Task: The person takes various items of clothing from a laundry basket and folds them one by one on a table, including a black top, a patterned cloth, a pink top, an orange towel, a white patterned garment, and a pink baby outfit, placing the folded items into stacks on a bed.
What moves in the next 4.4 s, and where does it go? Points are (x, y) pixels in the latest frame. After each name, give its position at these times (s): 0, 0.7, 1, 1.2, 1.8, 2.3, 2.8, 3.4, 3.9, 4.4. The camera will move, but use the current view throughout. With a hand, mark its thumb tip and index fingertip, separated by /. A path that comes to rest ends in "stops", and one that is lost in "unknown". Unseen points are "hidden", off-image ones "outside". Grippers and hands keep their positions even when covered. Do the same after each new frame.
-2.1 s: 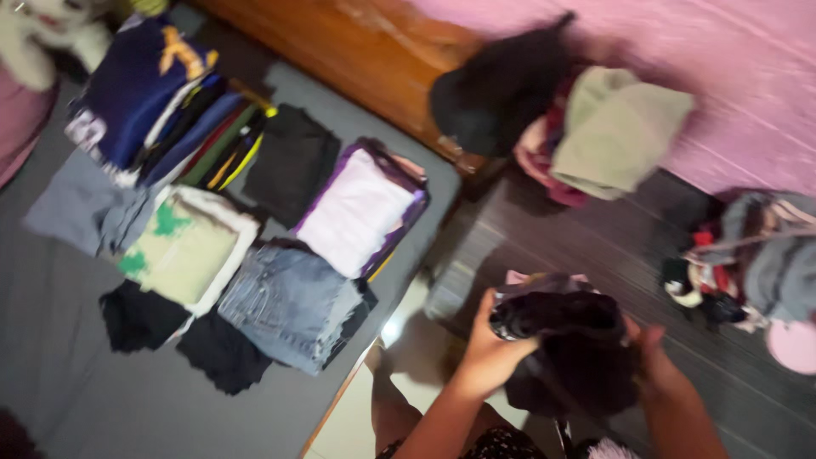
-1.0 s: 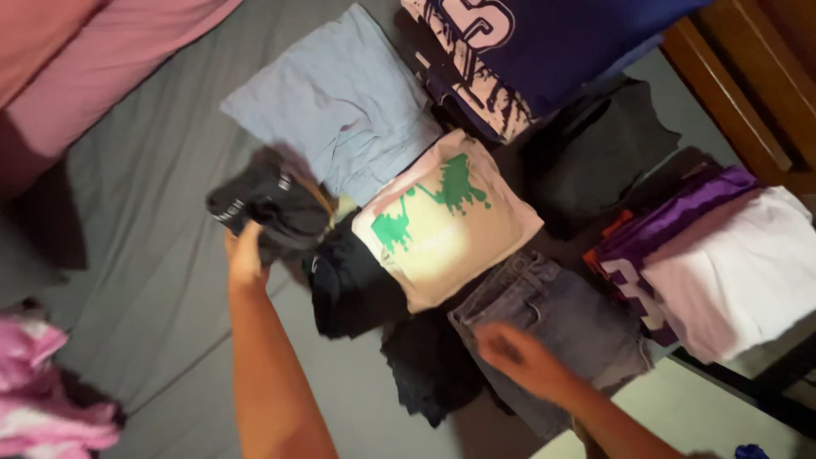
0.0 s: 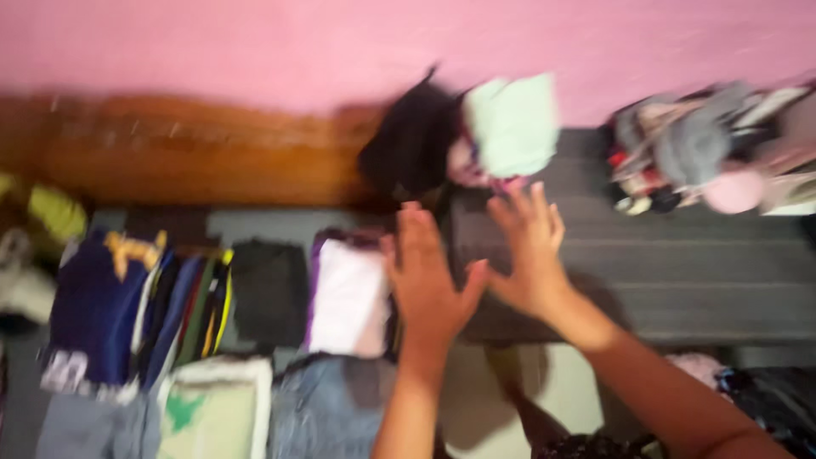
stack of gray and pink undergarments: (676, 147) (669, 173) (678, 176) (675, 215) (387, 225) (272, 219) (305, 222) (294, 223) stops
stack of mint and maroon garments: (507, 130) (507, 130) (507, 130) (507, 130) (507, 130) (507, 130) (507, 130) (507, 130) (524, 141) (541, 214)
left hand: (478, 263)/(413, 217) (646, 163)/(609, 164) (687, 165)/(647, 178) (682, 220)/(625, 220) (375, 253)/(374, 240) (291, 239)/(283, 231) (327, 230)/(316, 234) (374, 172)/(327, 154) (523, 154)/(481, 149) (532, 232)/(481, 219)
right hand: (477, 270)/(497, 205) (676, 166)/(715, 138) (688, 175)/(709, 149) (692, 229)/(709, 191) (418, 260)/(435, 210) (281, 230)/(267, 196) (315, 225)/(305, 199) (422, 216)/(422, 194) (544, 139)/(527, 139) (569, 214)/(552, 210)

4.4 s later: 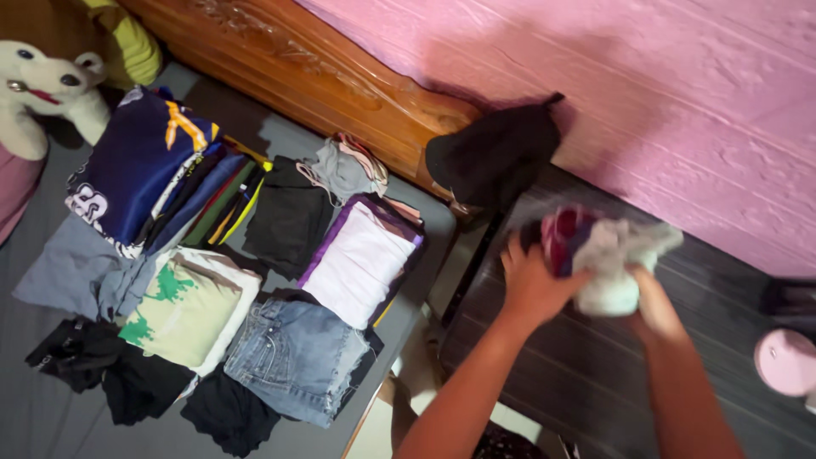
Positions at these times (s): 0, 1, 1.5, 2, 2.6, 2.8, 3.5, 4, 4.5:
stack of mint and maroon garments: (602, 259) (378, 205) (375, 191) (615, 458) stops
left hand: (587, 275)/(537, 240) (385, 225)/(398, 208) (389, 202)/(394, 197) (469, 185)/(435, 139) outside outside outside outside outside
right hand: (631, 269)/(613, 257) (391, 207)/(399, 181) (398, 196)/(407, 183) (433, 277)/(460, 248) outside outside outside outside outside

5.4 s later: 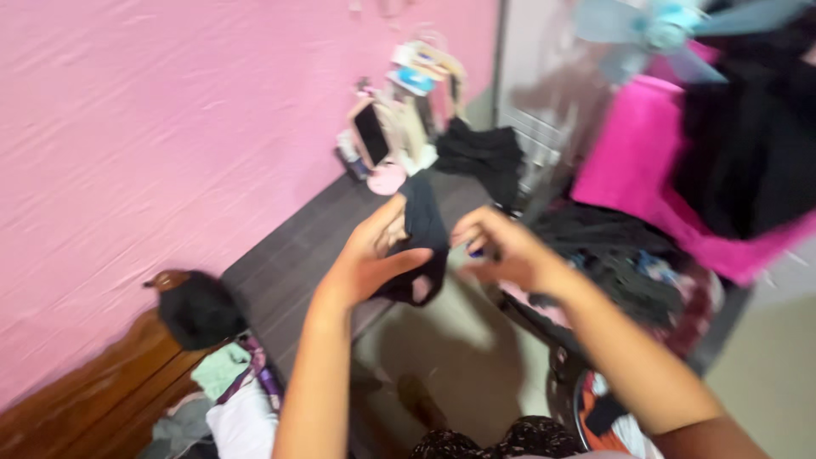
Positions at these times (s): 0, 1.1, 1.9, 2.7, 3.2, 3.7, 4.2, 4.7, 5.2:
black panties: (421, 242) (304, 247) (259, 206) (267, 216) (320, 276) (325, 271) (330, 259) (349, 261) (325, 279)
left hand: (414, 249)/(419, 205) (240, 326)/(220, 311) (231, 327)/(206, 334) (215, 321)/(200, 324) (276, 315)/(259, 315) (293, 322)/(290, 327) (324, 299)/(319, 296) (358, 275)/(350, 274) (331, 288)/(349, 281)
right hand: (463, 273)/(457, 233) (375, 170)/(366, 164) (372, 117)/(386, 132) (397, 170)/(392, 169) (363, 217)/(350, 203) (388, 300)/(370, 301) (343, 276)/(340, 269) (383, 243)/(387, 229) (342, 281)/(344, 278)

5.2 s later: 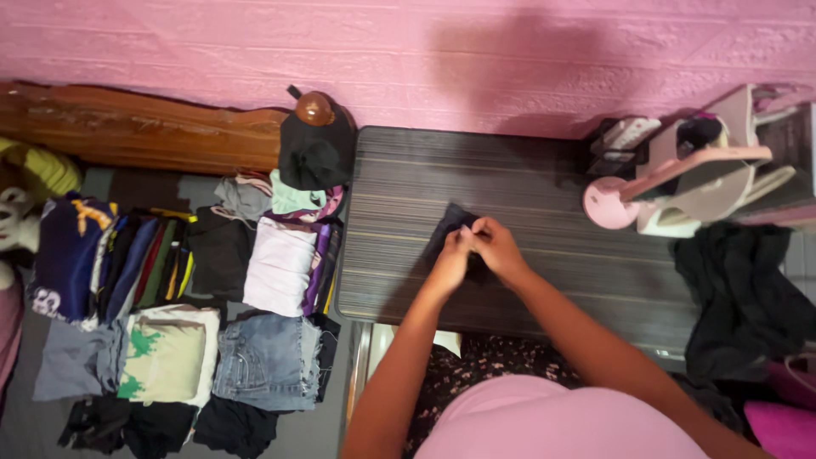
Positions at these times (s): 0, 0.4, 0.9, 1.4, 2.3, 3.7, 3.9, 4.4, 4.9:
black panties: (459, 238) (456, 243) (281, 262) (254, 181) hidden hidden hidden hidden hidden
left hand: (453, 226)/(470, 231) (452, 245)/(426, 216) (337, 295)/(337, 288) (281, 325)/(268, 317) (543, 318)/(560, 265) outside outside outside (516, 378)/(514, 362)
right hand: (467, 234)/(471, 233) (472, 245)/(464, 216) (349, 256)/(357, 226) (303, 188)/(320, 178) (541, 308)/(621, 307) outside outside outside outside

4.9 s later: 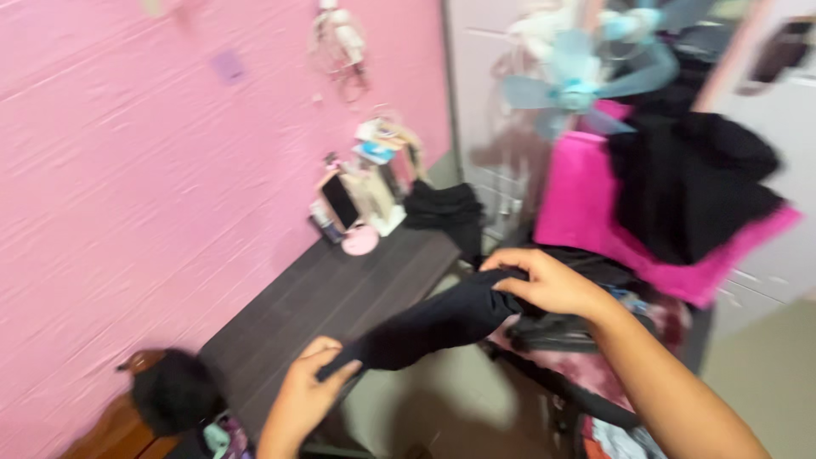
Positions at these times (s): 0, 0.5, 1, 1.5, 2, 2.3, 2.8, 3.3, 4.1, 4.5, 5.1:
black boyshort underwear: (433, 325) (322, 339) (299, 317) (286, 276) (252, 275) (254, 276) (285, 290) (273, 306) (338, 373) (318, 396) outside
left hand: (356, 370)/(349, 366) (265, 373)/(262, 373) (236, 354)/(231, 335) (185, 322)/(202, 313) (136, 334)/(131, 338) (98, 323)/(118, 332) (245, 264)/(232, 271) (252, 349)/(244, 327) (325, 389)/(293, 410) (326, 434)/(318, 422) outside
right hand: (497, 290)/(483, 280) (337, 297)/(333, 285) (344, 305)/(352, 302) (332, 194)/(324, 204) (325, 210)/(332, 192) (285, 166)/(295, 173) (266, 269)/(231, 240) (303, 287)/(289, 279) (334, 356)/(333, 341) (302, 380)/(294, 374) outside

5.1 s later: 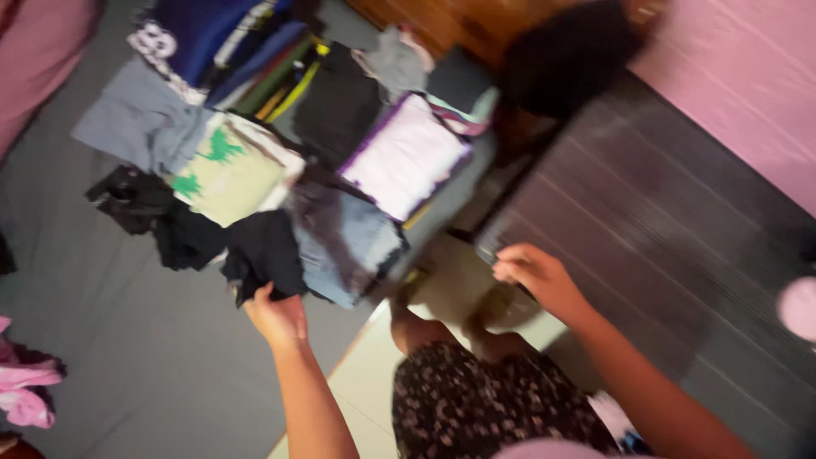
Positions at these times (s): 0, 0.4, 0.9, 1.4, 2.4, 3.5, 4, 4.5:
black boyshort underwear: (264, 255) (272, 240) hidden hidden hidden hidden hidden hidden
black and white paisley garment: hidden hidden hidden outside outside outside (616, 403) (732, 363)
left hand: (276, 285)/(250, 264) (335, 265)/(326, 260) (797, 393)/outside outside outside (692, 442)/(708, 447) (546, 297)/(556, 309) (618, 281)/(661, 283)
right hand: (510, 267)/(501, 261) (527, 239)/(522, 230) (774, 395)/outside outside outside outside outside outside

